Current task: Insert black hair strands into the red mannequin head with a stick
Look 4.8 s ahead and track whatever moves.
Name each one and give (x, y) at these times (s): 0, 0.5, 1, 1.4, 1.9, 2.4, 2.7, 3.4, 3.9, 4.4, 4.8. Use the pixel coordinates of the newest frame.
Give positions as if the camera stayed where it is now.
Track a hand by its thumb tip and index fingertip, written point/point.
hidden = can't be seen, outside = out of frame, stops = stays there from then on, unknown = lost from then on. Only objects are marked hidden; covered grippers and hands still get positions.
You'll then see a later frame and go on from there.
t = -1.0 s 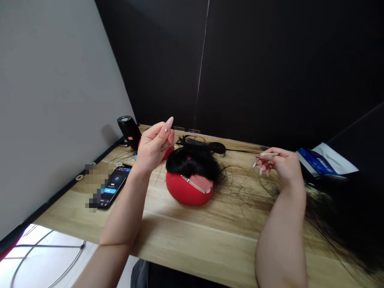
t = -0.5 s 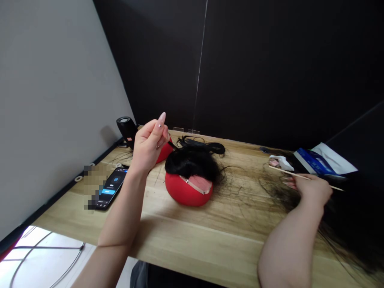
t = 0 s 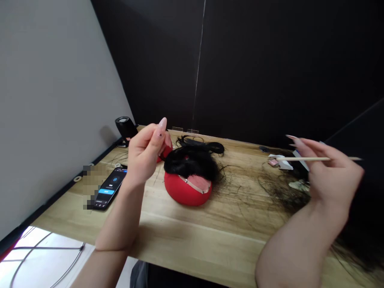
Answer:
thin wooden stick: (321, 159) (239, 174) (219, 177) (206, 180) (202, 159) (203, 155) (220, 151) (224, 180) (235, 172) (228, 170) (230, 174)
thin lock of black hair: (163, 150) (155, 144) (123, 169) (120, 173) (143, 151) (157, 177) (171, 182) (157, 165) (170, 177) stops
left hand: (166, 127)/(171, 148) (145, 122)/(150, 146) (132, 115)/(137, 138) (133, 120)/(139, 142) (147, 126)/(148, 146) (187, 166)/(175, 181) (206, 172)/(193, 179) (180, 138)/(172, 153) (200, 168)/(188, 175) (197, 166)/(186, 174) (197, 164)/(186, 172)
right hand: (297, 144)/(301, 137) (222, 166)/(221, 167) unknown

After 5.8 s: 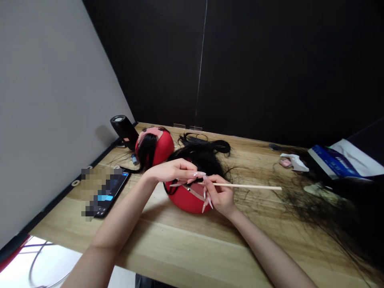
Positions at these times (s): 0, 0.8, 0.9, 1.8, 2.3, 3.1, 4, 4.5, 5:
thin wooden stick: (240, 186) (240, 184) (239, 182) (233, 172) (232, 169) (229, 169) stops
thin lock of black hair: (171, 191) (172, 192) (172, 192) (172, 192) (166, 176) (164, 182) (167, 196) (197, 261) (173, 206)
left hand: (200, 176)/(189, 183) (201, 176)/(188, 183) (201, 176)/(188, 183) (201, 177)/(189, 185) (195, 187)/(195, 189) (192, 193)/(194, 195) (200, 239)/(195, 240) (198, 275)/outside (199, 205)/(194, 213)
right hand: (205, 181)/(204, 186) (206, 181)/(205, 185) (206, 180)/(205, 185) (207, 173)/(206, 184) stops

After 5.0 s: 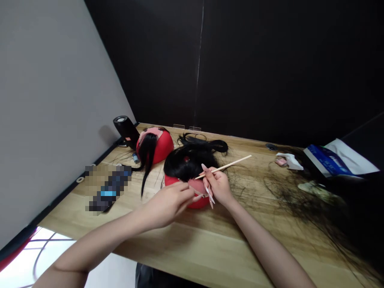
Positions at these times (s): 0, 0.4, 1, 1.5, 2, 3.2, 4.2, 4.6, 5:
thin lock of black hair: (170, 198) (163, 180) (163, 181) (162, 185) (162, 186) (160, 189) stops
left hand: (194, 198)/(190, 205) (191, 183)/(191, 187) (190, 190)/(191, 191) (199, 205)/(193, 211) (199, 206)/(195, 214) (200, 203)/(195, 209) (199, 206)/(196, 211) (197, 209)/(193, 215) (198, 209)/(194, 215)

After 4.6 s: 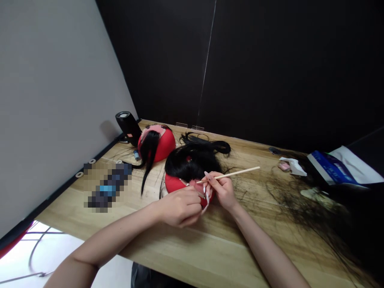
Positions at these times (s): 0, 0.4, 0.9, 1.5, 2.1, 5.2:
thin wooden stick: (229, 174) (228, 175) (226, 169) (231, 171) (232, 160) hidden
thin lock of black hair: (161, 190) (161, 190) (161, 190) (160, 191) (159, 192) (190, 207)
left hand: (200, 212)/(196, 218) (201, 212)/(196, 218) (201, 209)/(196, 217) (201, 209)/(196, 217) (201, 210)/(193, 217) (218, 176)/(212, 186)
right hand: (207, 176)/(203, 183) (206, 176)/(203, 182) (206, 172)/(205, 180) (206, 170)/(209, 183) (207, 168)/(206, 175) unknown

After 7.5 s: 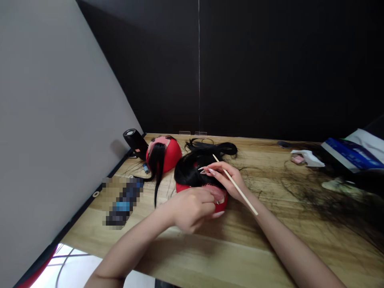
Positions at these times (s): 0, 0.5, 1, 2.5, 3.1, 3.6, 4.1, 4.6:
thin wooden stick: (235, 185) (290, 169) (250, 181) (249, 176) (249, 183) (251, 187) stops
left hand: (217, 216)/(211, 219) (207, 190)/(194, 198) unknown
right hand: (212, 171)/(208, 169) (273, 148)/(243, 154) (214, 180)/(216, 188) (220, 173)/(220, 183) (218, 181)/(215, 186) (217, 183)/(215, 189) stops

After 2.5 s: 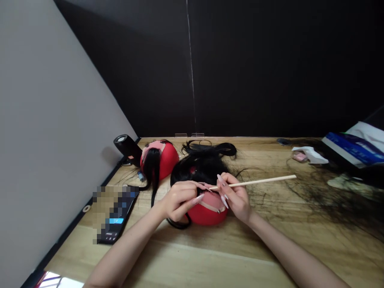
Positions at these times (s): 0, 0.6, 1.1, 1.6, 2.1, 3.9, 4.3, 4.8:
thin wooden stick: (253, 182) (254, 191) (256, 195) (257, 200) (256, 198) (248, 180) stops
thin lock of black hair: (179, 225) (178, 231) (178, 232) (176, 231) (176, 232) (176, 232) stops
left hand: (199, 199)/(191, 209) (199, 200)/(194, 209) (198, 198)/(192, 207) (198, 200)/(192, 207) (198, 200)/(191, 208) (198, 200)/(192, 209) (199, 199)/(192, 207) (206, 198)/(204, 201)
right hand: (221, 180)/(221, 191) (219, 189)/(216, 195) (218, 191)/(216, 198) (217, 193)/(214, 198) (217, 192)/(215, 199) (220, 183)/(215, 193) (223, 182)/(218, 189) (224, 181)/(219, 190)

